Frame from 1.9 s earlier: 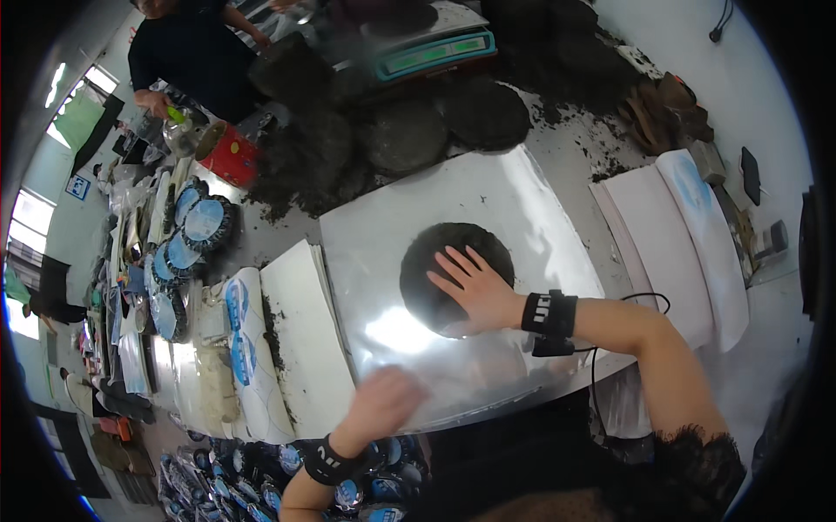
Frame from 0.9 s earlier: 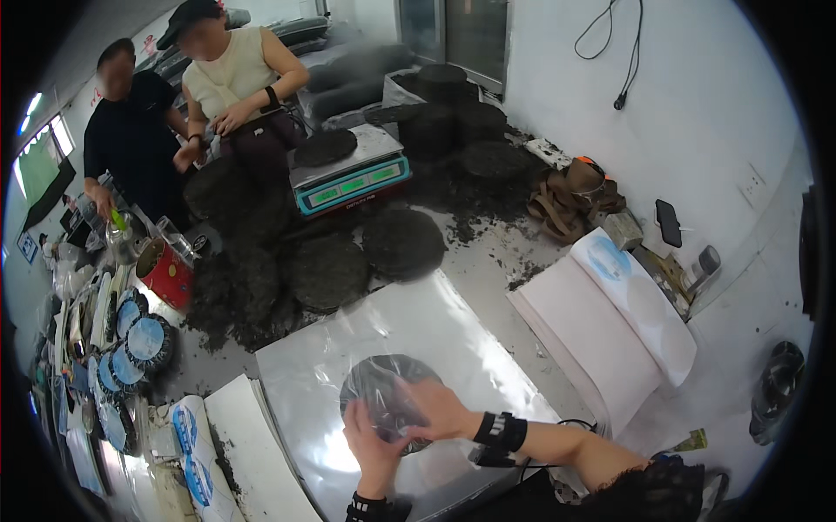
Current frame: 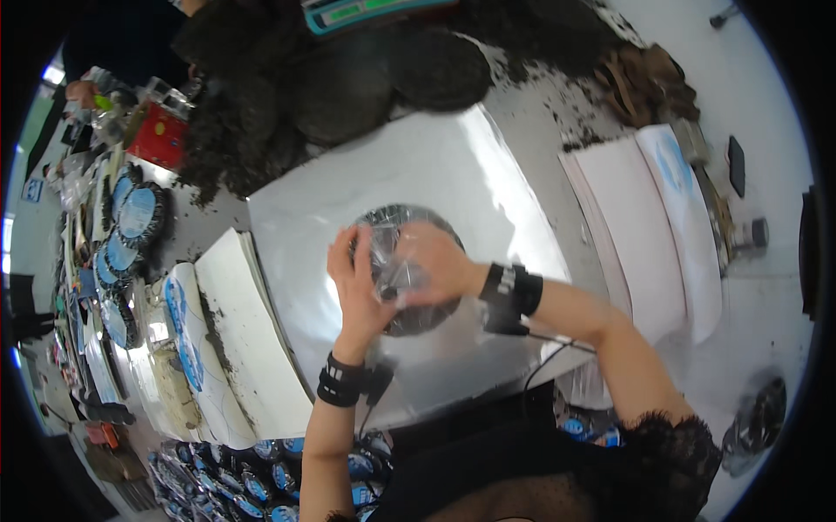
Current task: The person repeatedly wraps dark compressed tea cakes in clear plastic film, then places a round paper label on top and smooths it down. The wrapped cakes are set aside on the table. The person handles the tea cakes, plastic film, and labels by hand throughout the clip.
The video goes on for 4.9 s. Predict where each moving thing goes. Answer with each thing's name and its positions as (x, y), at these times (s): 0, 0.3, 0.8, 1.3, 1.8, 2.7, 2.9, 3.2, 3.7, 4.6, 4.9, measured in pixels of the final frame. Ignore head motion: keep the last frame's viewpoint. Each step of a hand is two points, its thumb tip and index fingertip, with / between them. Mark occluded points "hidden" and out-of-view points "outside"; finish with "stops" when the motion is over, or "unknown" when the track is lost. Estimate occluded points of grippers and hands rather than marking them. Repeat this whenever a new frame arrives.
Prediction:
dark round tea cake: (402, 269) (405, 269) (389, 288) (379, 278) (376, 271) (381, 264) (383, 268) (389, 264) (407, 268) (111, 254) (111, 254)
clear plastic film sheet: (402, 266) (405, 269) (389, 288) (379, 278) (376, 271) (381, 264) (383, 268) (389, 264) (407, 268) (111, 254) (111, 254)
round blue paper label: (673, 163) (673, 163) (673, 163) (673, 163) (675, 162) (685, 167) (734, 156) (488, 217) (407, 260) (108, 254) (108, 254)
left hand: (416, 280)/(370, 233) (410, 276)/(398, 240) (428, 294)/(402, 244) (424, 287)/(399, 242) (422, 285)/(396, 238) (427, 281)/(398, 236) (431, 284)/(400, 237) (416, 278)/(395, 242) (355, 275)/(359, 229) (363, 139)/(343, 106) (355, 130)/(334, 98)
right hand: (398, 291)/(393, 248) (393, 288)/(393, 257) (504, 235)/(507, 225) (652, 168)/(659, 158) (650, 174)/(653, 168) (662, 151)/(669, 160) (736, 149)/(730, 153) (497, 253)/(496, 205) (387, 275)/(383, 220) (455, 258)/(462, 212) (360, 106)/(383, 110)

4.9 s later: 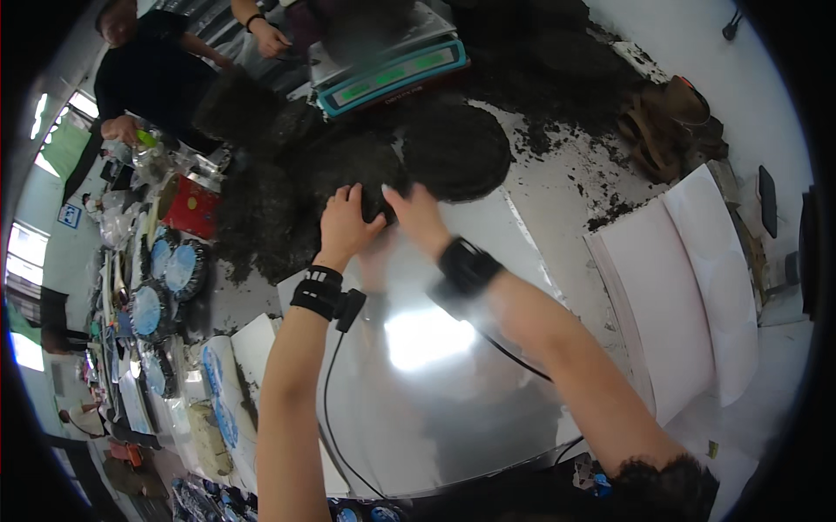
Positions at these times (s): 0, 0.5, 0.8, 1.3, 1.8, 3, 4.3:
dark round tea cake: (358, 176) (422, 363) (419, 378) (415, 376) (410, 381) (414, 381) (434, 378)
clear plastic film sheet: (431, 342) (431, 342) (431, 342) (441, 351) (422, 364) (424, 352) (430, 371)
left hand: (379, 216)/(356, 183) (388, 369)/(357, 343) (394, 368)/(364, 344) (379, 481)/(378, 476) (439, 438)/(387, 394) (448, 388)/(409, 348) (446, 370)/(423, 335)
right hand: (381, 196)/(406, 194) (474, 344)/(503, 304) (455, 358)/(473, 314) (421, 414)/(411, 357) (427, 394)/(413, 344) (426, 385)/(427, 350) (664, 275)/(678, 252)

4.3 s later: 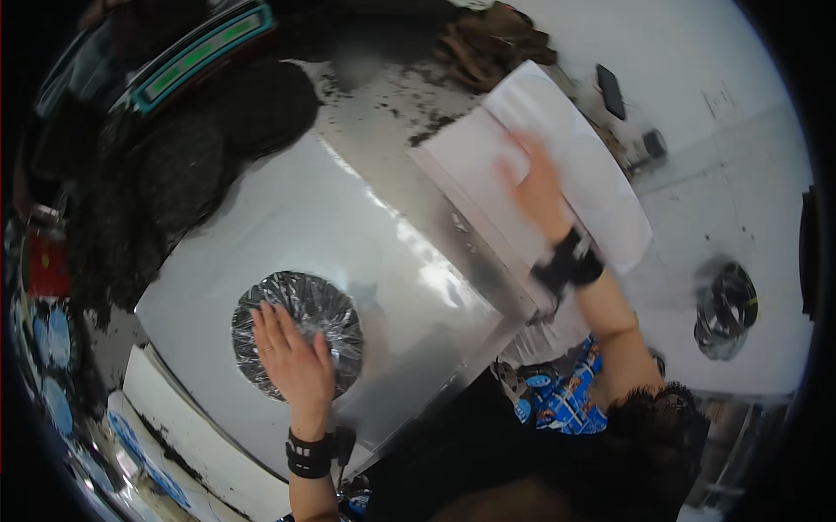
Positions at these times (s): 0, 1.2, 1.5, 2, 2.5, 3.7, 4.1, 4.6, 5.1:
dark round tea cake: (298, 335) (286, 319) (297, 323) (312, 320) (104, 387) (58, 400) stops
dark round tea cake: (180, 170) (180, 170) (180, 170) (180, 170) (180, 170) (274, 335) (256, 305) (293, 344) (267, 357)
clear plastic film sheet: (298, 335) (289, 323) (295, 327) (306, 324) (104, 388) (58, 400) stops
round blue paper label: hidden (686, 179) (286, 315) (308, 319) (104, 393) (56, 400) stops
left hand: (316, 330)/(278, 302) (309, 325)/(268, 295) (322, 332)/(304, 305) (227, 371)/(201, 338) (156, 430)/(157, 418) (274, 346)/(227, 332) (293, 448)/(283, 444) (323, 459)/(322, 457) (325, 346)/(285, 332)
right hand: (504, 166)/(513, 142) (652, 163)/(650, 149) (348, 356)/(320, 313) (297, 376)/(259, 333) (321, 278)/(314, 234) (309, 334)/(294, 281) (278, 353)/(239, 296) (326, 382)/(286, 331) (336, 388)/(291, 341)

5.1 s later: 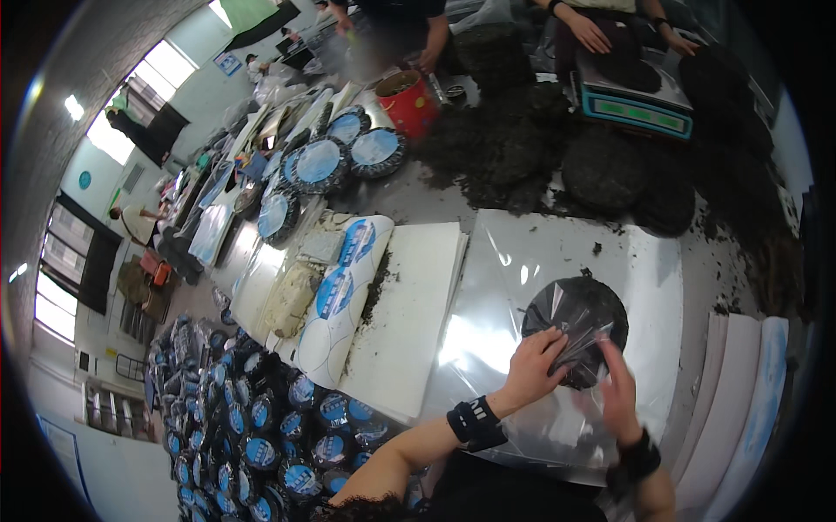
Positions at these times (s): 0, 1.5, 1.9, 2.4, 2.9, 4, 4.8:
dark round tea cake: (575, 331) (574, 335) (581, 332) (586, 333) (570, 340) (545, 333) (548, 331)
left hand: (567, 369)/(562, 335) (579, 353)/(589, 318) (578, 342)/(583, 310) (584, 363)/(592, 311) (577, 358)/(583, 310) (571, 353)/(575, 305) (572, 350)/(579, 304)
right hand: (571, 391)/(585, 341) (572, 338)/(594, 303) (579, 328)/(598, 306) (579, 349)/(584, 349) (732, 396)/(742, 393) (739, 435)/(756, 425) (758, 436)/(758, 433)

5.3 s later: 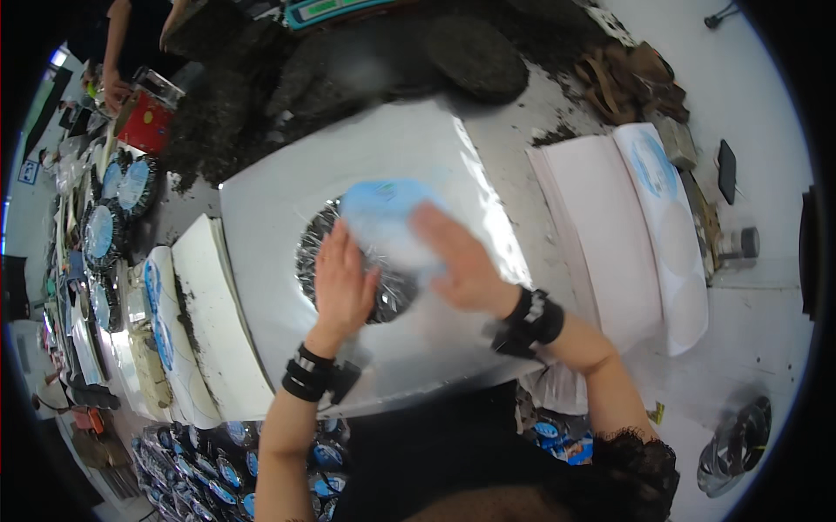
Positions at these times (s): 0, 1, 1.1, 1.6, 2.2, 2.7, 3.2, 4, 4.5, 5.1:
dark round tea cake: (358, 260) (383, 262) (382, 260) (102, 235) stops
dark round tea cake: (333, 78) (333, 78) (333, 78) (333, 78) (354, 225) (365, 228) (347, 253) (353, 254) (342, 253) (357, 248)
clear plastic film sheet: (358, 260) (383, 262) (382, 260) (102, 235) stops
clear plastic film sheet: hidden hidden hidden (372, 258) (372, 258) (372, 258) (372, 258) (376, 261) (368, 246) (379, 233)
round blue paper label: (392, 224) (377, 259) (375, 261) (99, 235) stops
left hand: (374, 274)/(357, 236) (305, 271)/(300, 260) (311, 271)/(309, 259) (313, 134)/(301, 96) (263, 276)/(253, 261) (316, 257)/(300, 236) (323, 264)/(290, 240) (314, 394)/(311, 389) (378, 288)/(350, 258) (392, 301)/(343, 245)
right hand: (436, 268)/(436, 213) (333, 300)/(314, 249) (341, 275)/(332, 228) (380, 175)/(398, 145) (412, 223)/(423, 192) (463, 220)/(459, 195) (388, 229)/(400, 190) (351, 311)/(335, 253) (368, 324)/(351, 277) (401, 284)/(388, 253)

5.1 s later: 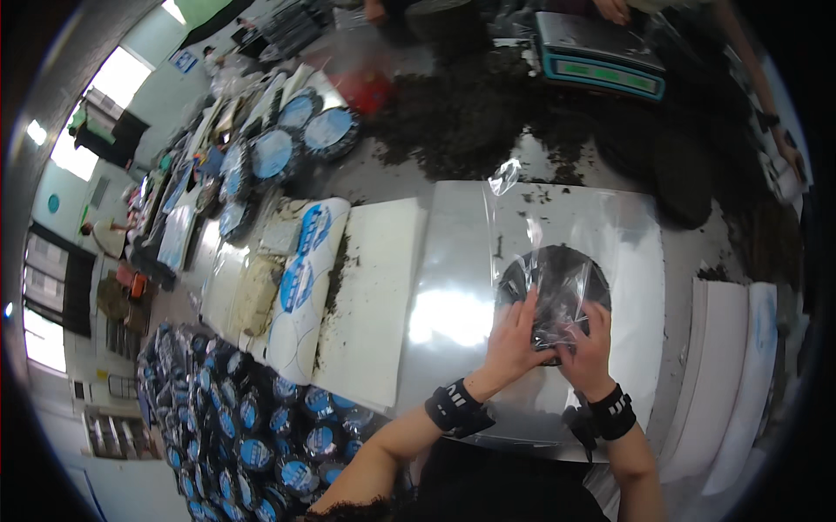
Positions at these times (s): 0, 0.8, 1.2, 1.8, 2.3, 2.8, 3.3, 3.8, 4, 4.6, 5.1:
dark round tea cake: (554, 303) (550, 308) (540, 304) (525, 303) (519, 301) (519, 296) (525, 303) (531, 314) (523, 309) (288, 155) (288, 155)
dark round tea cake: (682, 181) (682, 181) (682, 181) (682, 181) (682, 181) (682, 181) (682, 181) (682, 181) (682, 181) (660, 177) (532, 294)
clear plastic film sheet: (549, 294) (548, 300) (542, 304) (531, 303) (525, 302) (523, 298) (527, 304) (532, 314) (524, 309) (288, 155) (288, 155)
round blue paper label: (764, 324) (764, 324) (764, 324) (764, 324) (765, 320) (773, 332) (558, 287) (535, 309) (525, 306) (285, 153) (285, 153)
left hand: (549, 358)/(539, 294) (552, 338)/(547, 296) (551, 316)/(557, 274) (562, 335)/(561, 272) (557, 326)/(554, 274) (563, 324)/(559, 271) (553, 326)/(565, 297) (496, 278)/(496, 248) (497, 286)/(489, 272) (504, 261)/(509, 257) (472, 274)/(467, 246)
right hand: (561, 347)/(567, 317) (540, 339)/(558, 305) (552, 294)/(568, 272) (551, 318)/(554, 314) (744, 325)/(754, 325) (777, 318)/(774, 326) (572, 347)/(590, 305) (506, 323)/(522, 273) (504, 323)/(524, 276) (685, 186)/(707, 198) (586, 282)/(599, 264)

